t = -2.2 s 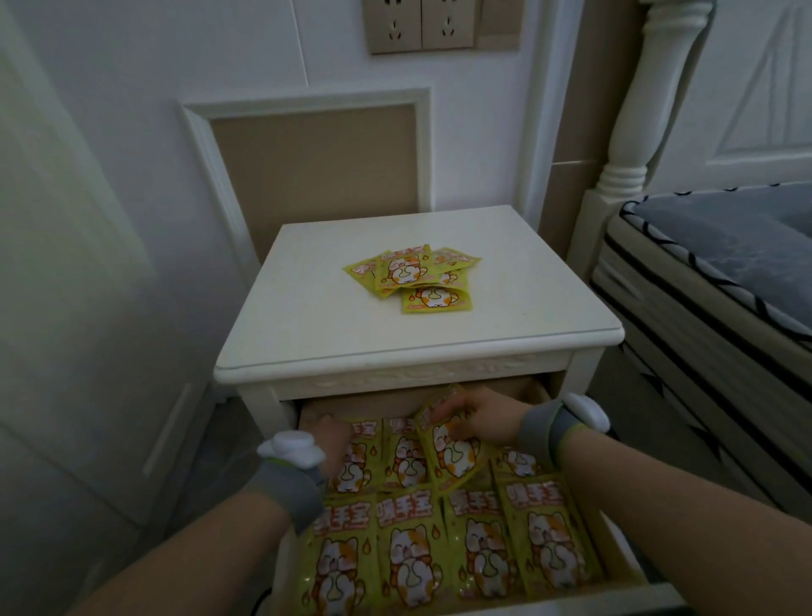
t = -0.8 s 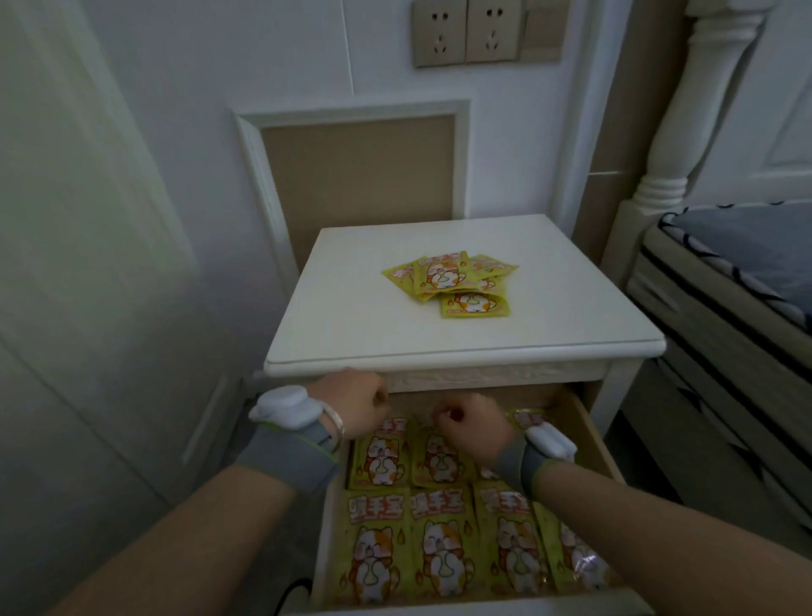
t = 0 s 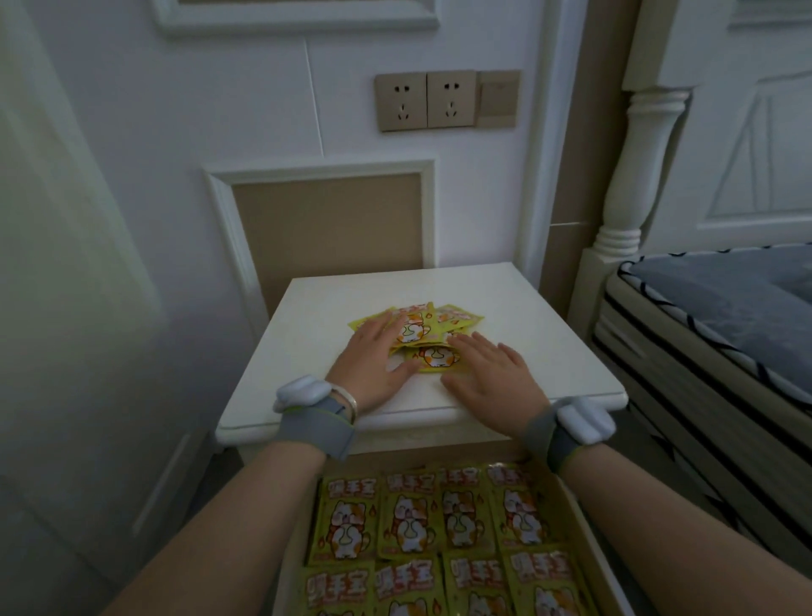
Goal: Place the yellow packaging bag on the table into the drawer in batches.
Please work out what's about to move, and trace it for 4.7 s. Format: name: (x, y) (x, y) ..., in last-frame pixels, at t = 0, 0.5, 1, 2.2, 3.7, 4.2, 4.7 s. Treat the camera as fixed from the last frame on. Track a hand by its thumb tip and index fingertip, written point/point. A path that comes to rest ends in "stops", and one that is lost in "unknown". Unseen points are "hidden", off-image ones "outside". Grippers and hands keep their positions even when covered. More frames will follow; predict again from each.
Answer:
yellow cat-print packet: (411, 325) (400, 333) (369, 387) (378, 402) (459, 511) (462, 511) (460, 523)
yellow cat-print packet: (436, 358) (443, 363) (451, 392) (469, 418) (547, 496) (542, 499) (509, 507)
left hand: (420, 357)/(405, 309) (426, 369)/(412, 337) (371, 430)/(383, 389) (390, 403)/(348, 409) (458, 521)/(460, 493) (447, 507)/(465, 481) (435, 510)/(436, 512)
right hand: (444, 372)/(446, 332) (440, 381)/(435, 359) (469, 423)/(467, 422) (480, 404)/(498, 393) (541, 472)/(519, 453) (532, 477)/(512, 459) (508, 488)/(507, 465)

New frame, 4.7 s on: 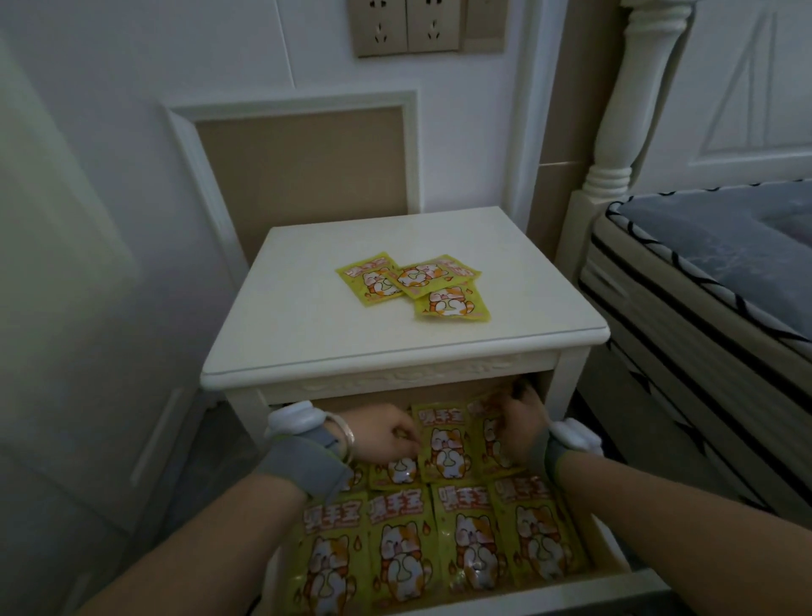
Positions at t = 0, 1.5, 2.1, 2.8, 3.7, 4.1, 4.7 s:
yellow cat-print packet: (433, 274) (439, 274) (432, 269) (355, 361) (332, 451) (342, 461) (347, 463)
yellow cat-print packet: (450, 301) (444, 301) (462, 312) (472, 323) (438, 392) (436, 410) (435, 451)
left hand: (423, 441)/(425, 444) (411, 263)/(404, 249) (441, 280)/(437, 235) (349, 344)/(344, 314) (322, 442)/(333, 428) (324, 430)/(337, 411) (326, 448)/(326, 432)
right hand: (493, 421)/(493, 401) (452, 304)/(448, 272) (464, 308)/(478, 313) (478, 325)/(460, 306) (431, 380)/(413, 364) (429, 393)/(410, 379) (429, 438)/(415, 427)

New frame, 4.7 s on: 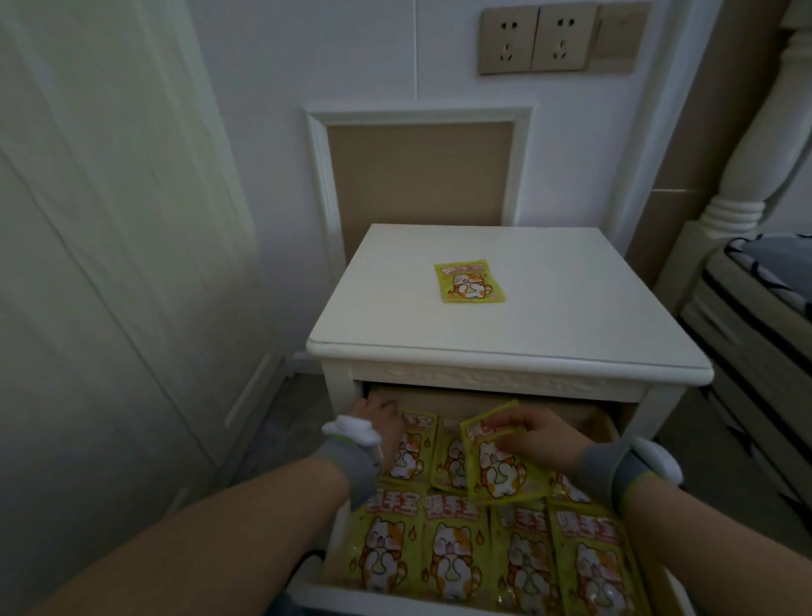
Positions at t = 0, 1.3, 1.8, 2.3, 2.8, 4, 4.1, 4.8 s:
yellow cat-print packet: (500, 456) (453, 451) (460, 451) stops
yellow cat-print packet: (468, 282) (468, 282) (468, 282) (476, 280) (472, 324) (467, 546) (467, 547) (462, 552)
left hand: (394, 430)/(395, 417) (418, 410)/(415, 420) (466, 350)/(477, 348) (485, 301)/(477, 265) (480, 366)/(471, 318) (449, 556)/(478, 518) (458, 568)/(485, 519) (450, 565)/(487, 530)
right hand: (496, 443)/(483, 429) (470, 423)/(460, 428) (575, 332)/(555, 328) (588, 322)/(567, 315) (576, 330)/(553, 321) (565, 345)/(538, 344) (561, 346)/(535, 345) (554, 346)/(530, 348)

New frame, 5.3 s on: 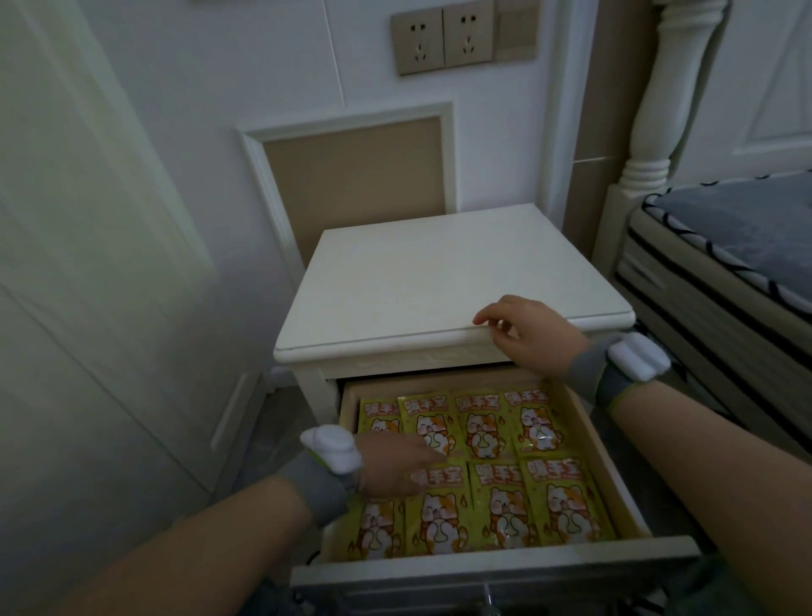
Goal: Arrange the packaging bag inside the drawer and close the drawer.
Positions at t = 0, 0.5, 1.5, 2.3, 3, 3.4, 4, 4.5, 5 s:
white wooden drawer: (482, 480) (482, 480) (478, 500) (474, 491) (467, 452) (466, 436) (461, 417) (455, 405) (450, 395)
left hand: (430, 482)/(451, 449) (397, 456)/(414, 408) (373, 564)/(402, 461) (369, 549)/(418, 430) (373, 493)/(408, 411) (378, 460)/(416, 383) (351, 449)/(370, 398) (369, 417)/(391, 319) (366, 404)/(381, 327)
right hand: (494, 325)/(473, 320) (521, 419)/(501, 347) (570, 554)/(509, 411) (558, 534)/(497, 408) (535, 470)/(506, 376) (530, 438)/(511, 363) (523, 405)/(500, 348) (524, 402)/(496, 314) (522, 381)/(497, 304)

